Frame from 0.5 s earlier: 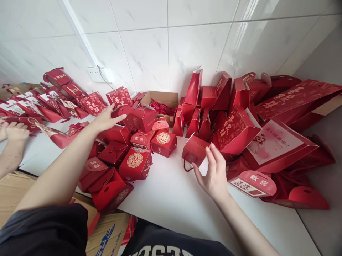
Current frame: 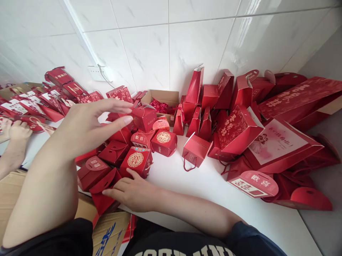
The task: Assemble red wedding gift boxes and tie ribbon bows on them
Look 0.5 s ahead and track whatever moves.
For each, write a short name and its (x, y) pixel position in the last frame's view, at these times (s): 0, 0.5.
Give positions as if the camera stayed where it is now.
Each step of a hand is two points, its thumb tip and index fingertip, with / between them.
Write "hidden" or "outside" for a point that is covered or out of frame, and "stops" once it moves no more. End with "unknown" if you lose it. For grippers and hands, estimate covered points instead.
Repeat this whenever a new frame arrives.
red gift box with rounded flaps: (106, 192) (119, 197)
left hand: (129, 118)/(132, 109) (152, 138)/(157, 132)
right hand: (118, 200)/(106, 193) (131, 201)/(128, 199)

